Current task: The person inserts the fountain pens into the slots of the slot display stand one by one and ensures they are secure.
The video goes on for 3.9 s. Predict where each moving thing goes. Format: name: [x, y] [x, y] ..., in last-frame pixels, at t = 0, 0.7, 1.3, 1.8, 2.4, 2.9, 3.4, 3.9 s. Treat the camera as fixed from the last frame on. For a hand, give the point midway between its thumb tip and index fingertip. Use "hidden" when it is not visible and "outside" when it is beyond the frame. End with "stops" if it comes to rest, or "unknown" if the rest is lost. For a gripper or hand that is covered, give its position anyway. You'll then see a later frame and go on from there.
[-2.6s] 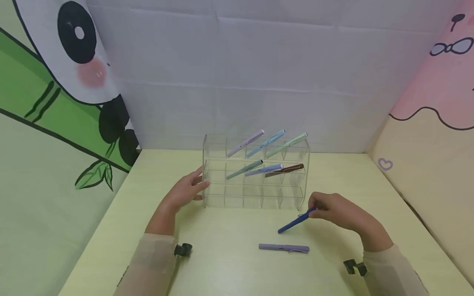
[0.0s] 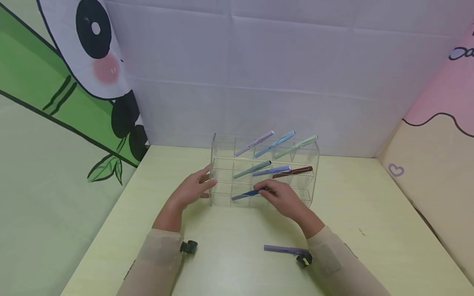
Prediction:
purple fountain pen: [289, 250] [289, 250] [290, 250] [299, 235] [293, 220] [292, 191] [285, 188] [272, 194]
right hand: [250, 190] [267, 187] [302, 256] [305, 231] [284, 210] [294, 180] [288, 181] [275, 190]

